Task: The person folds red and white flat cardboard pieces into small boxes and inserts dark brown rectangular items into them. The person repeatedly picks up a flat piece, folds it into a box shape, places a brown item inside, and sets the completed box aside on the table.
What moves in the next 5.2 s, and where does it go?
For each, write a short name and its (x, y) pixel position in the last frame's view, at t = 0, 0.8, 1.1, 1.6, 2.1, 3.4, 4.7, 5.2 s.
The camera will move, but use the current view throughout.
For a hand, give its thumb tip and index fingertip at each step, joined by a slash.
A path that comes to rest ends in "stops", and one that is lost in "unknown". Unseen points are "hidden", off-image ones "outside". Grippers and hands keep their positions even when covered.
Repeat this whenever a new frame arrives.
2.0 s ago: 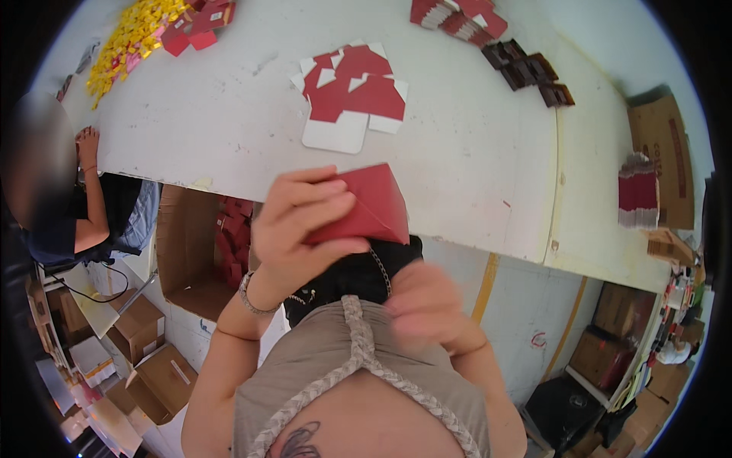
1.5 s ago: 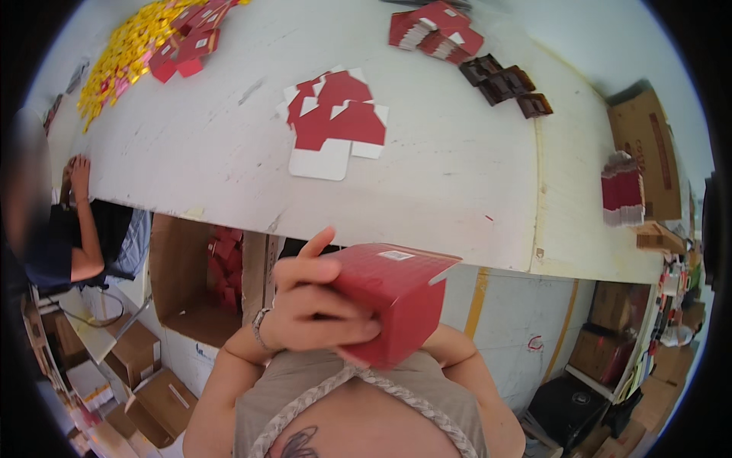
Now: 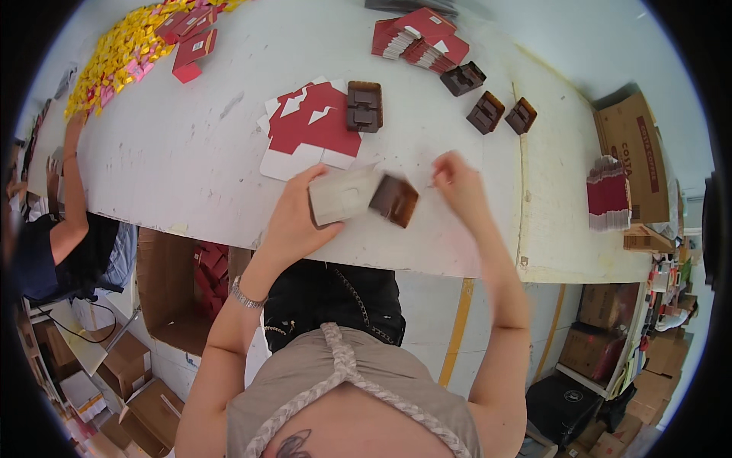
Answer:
red cardboard box: (342, 196) (329, 201) (323, 199) (310, 188) (311, 206) (311, 208) (95, 134) (95, 134)
red cardboard box: (311, 137) (311, 137) (311, 137) (311, 137) (311, 137) (311, 137) (301, 263) (334, 279)
brown plastic tray insert: (395, 200) (385, 245) (383, 236) (327, 193) (339, 197) (334, 201) hidden hidden
left hand: (334, 220)/(316, 167) (339, 213)/(318, 167) (333, 220)/(314, 163) (338, 227)/(317, 171) (340, 223)/(324, 176) (336, 223)/(321, 176) (282, 237)/(257, 208) (301, 261)/(259, 204)
right hand: (439, 171)/(437, 164) (397, 239)/(392, 212) (402, 245)/(387, 215) (348, 209)/(331, 191) (335, 221)/(335, 206) (334, 231)/(343, 193) (336, 286)/(319, 279) (345, 286)/(340, 245)

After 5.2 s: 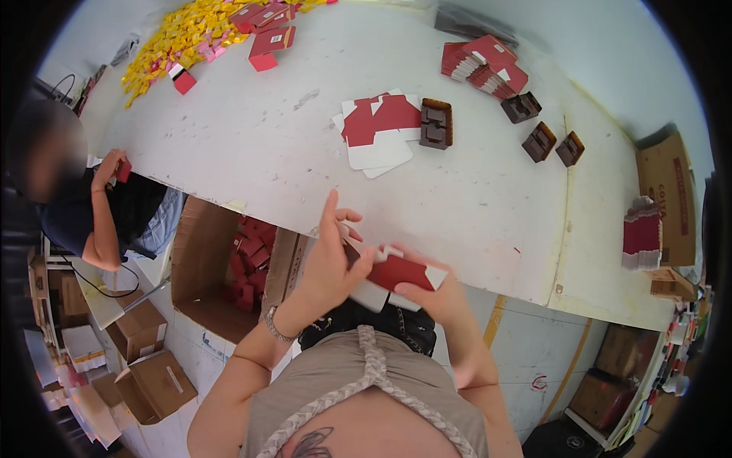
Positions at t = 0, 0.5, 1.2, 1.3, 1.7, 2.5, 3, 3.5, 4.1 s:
red cardboard box: (391, 275) (379, 305) (382, 318) (380, 308) (385, 256) (404, 267) (377, 200) (392, 196) (392, 196)
brown plastic tray insert: (436, 124) (436, 124) (436, 124) (436, 124) (436, 124) (436, 124) (442, 125) (417, 205) (401, 192)
left hand: (361, 252)/(334, 191) (345, 288)/(347, 262) (371, 312)/(376, 309) (375, 297)/(379, 281) (384, 286)/(370, 245) (405, 300)/(408, 232) (367, 223)/(354, 183) (393, 224)/(378, 181) (403, 224)/(384, 179)
right hand: (398, 284)/(400, 245) (390, 310)/(403, 296) (393, 313)/(388, 292) (393, 308)/(389, 278) (391, 313)/(378, 303) (393, 277)/(393, 255) (443, 130)/(458, 122) (437, 224)/(423, 205) (428, 217)/(408, 197)

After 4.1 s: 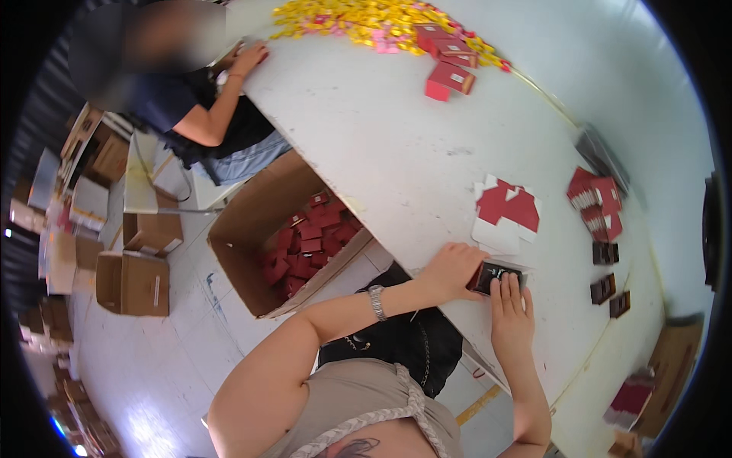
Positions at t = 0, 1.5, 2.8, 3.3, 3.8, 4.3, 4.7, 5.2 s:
red cardboard box: (492, 278) (496, 296) (489, 75) stops
red cardboard box: (506, 213) (506, 213) (494, 321) (443, 348) (416, 368) (418, 370) (471, 343) (447, 356)
brown plastic tray insert: (498, 277) hidden (492, 79) stops
left hand: (477, 300)/(485, 257) (466, 317)/(498, 282) (471, 287)/(482, 238) (428, 324)/(441, 291) (400, 341)/(429, 329) (424, 357)/(431, 336) (476, 334)/(489, 316) (451, 348)/(470, 320)
right hand: (501, 306)/(497, 283) (480, 313)/(480, 292) (495, 324)/(517, 285) (447, 354)/(475, 317) (444, 362)/(443, 350) (431, 368)/(425, 357) (499, 338)/(508, 309) (470, 342)/(465, 329)

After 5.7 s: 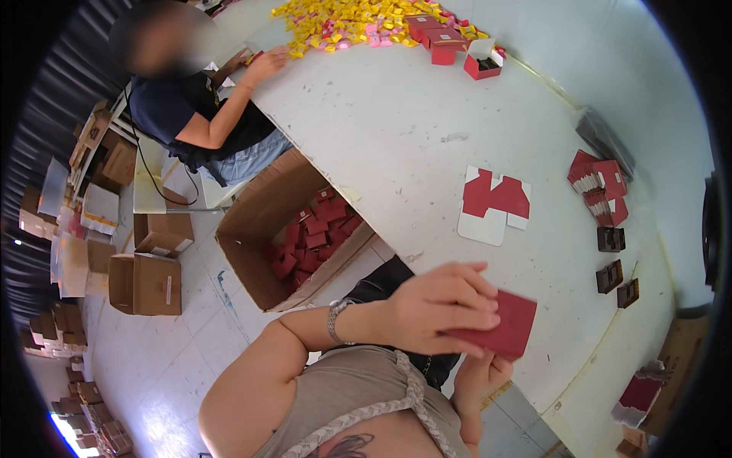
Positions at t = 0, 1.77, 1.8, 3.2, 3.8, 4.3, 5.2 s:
red cardboard box: (498, 324) (502, 270) (492, 265) (506, 260) (378, 48) stops
red cardboard box: (494, 202) (494, 202) (494, 202) (494, 202) (495, 202) (486, 210) (425, 361)
brown plastic tray insert: (609, 276) (609, 276) (609, 276) (510, 263) hidden hidden hidden
left hand: (477, 356)/(496, 322) (482, 285)/(505, 243) (481, 281)/(500, 241) (485, 282)/(494, 240) (460, 162)/(439, 115) (478, 192)/(456, 159) (420, 325)/(435, 314)
right hand: (478, 340)/(489, 317) (530, 302)/(531, 292) (549, 291)/(552, 284) (503, 288)/(508, 273) (507, 221)/(531, 212) (507, 211)/(516, 207) (448, 358)/(441, 358)

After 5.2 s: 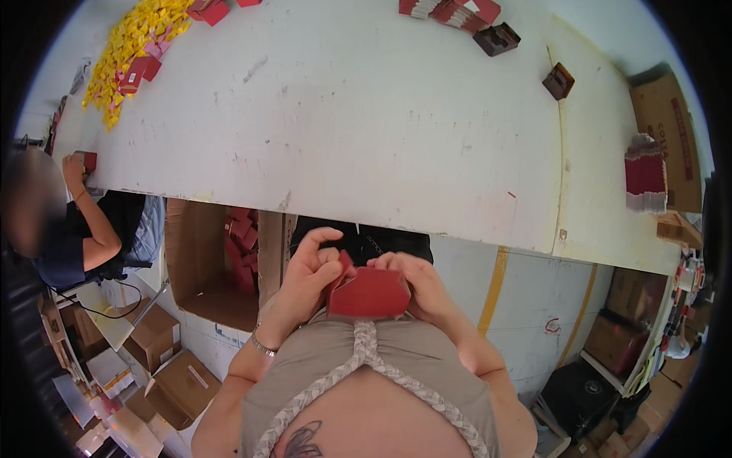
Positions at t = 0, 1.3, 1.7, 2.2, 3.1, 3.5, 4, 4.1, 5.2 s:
red cardboard box: (367, 291) (386, 254) (404, 216) (376, 168) (355, 118) (348, 122) (308, 93) (237, 67) (155, 56)
brown plastic tray insert: (558, 81) (558, 81) (558, 81) (558, 81) (392, 132) (371, 129) (312, 76) (234, 45) hidden
left hand: (337, 260)/(343, 239) (391, 309)/(382, 255) (410, 264)/(387, 162) (382, 186)/(385, 125) (362, 159)/(355, 114) (363, 158)/(358, 120) (304, 113)/(276, 74) (247, 91)/(192, 70) outside
right hand: (391, 271)/(385, 275) (368, 263)/(369, 233) (400, 225)/(394, 202) (449, 130)/(456, 126) (395, 158)/(393, 149) (386, 160)/(378, 137) (392, 113)/(383, 101) (428, 51)/(432, 31) (586, 26)/(582, 22)

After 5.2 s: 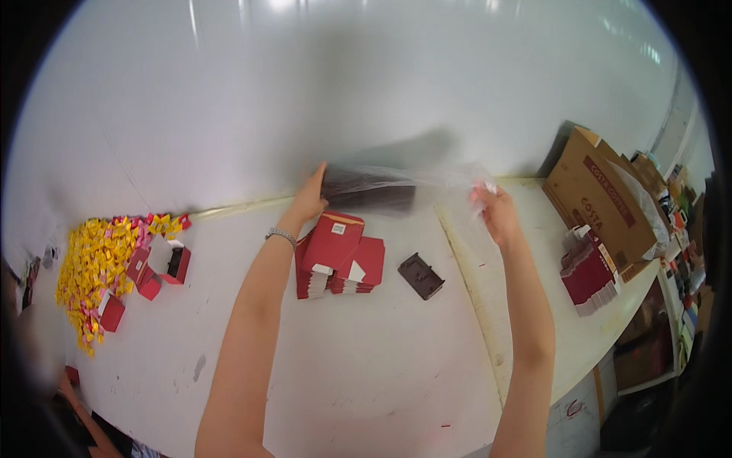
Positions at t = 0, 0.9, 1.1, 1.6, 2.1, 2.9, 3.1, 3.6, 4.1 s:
clear plastic bag: (395, 187) (452, 219) (461, 206) (567, 186) (546, 216) stops
stack of brown trays: hidden (441, 315) (447, 372) (421, 379) (446, 286) stops
stack of brown trays: hidden (488, 266) (507, 329) stops
stack of flat red box blanks: (339, 256) (339, 256) (339, 256) (339, 256) (331, 258) (302, 348) (287, 368) (278, 390) (328, 432)
left hand: (327, 197)/(324, 170) (539, 3)/outside (540, 99)/(544, 21) (434, 411)/(433, 365) (380, 259)/(353, 230) (288, 353)/(284, 334) (289, 394)/(259, 375) (285, 416)/(241, 394) (298, 447)/(282, 402)
right hand: (479, 188)/(473, 184) (462, 111)/(472, 104) (538, 51)/(521, 55) (554, 249)/(585, 231) (462, 296)/(459, 284) (322, 355)/(337, 333) (318, 392)/(332, 388) (327, 409)/(335, 411) (368, 386)/(370, 383)

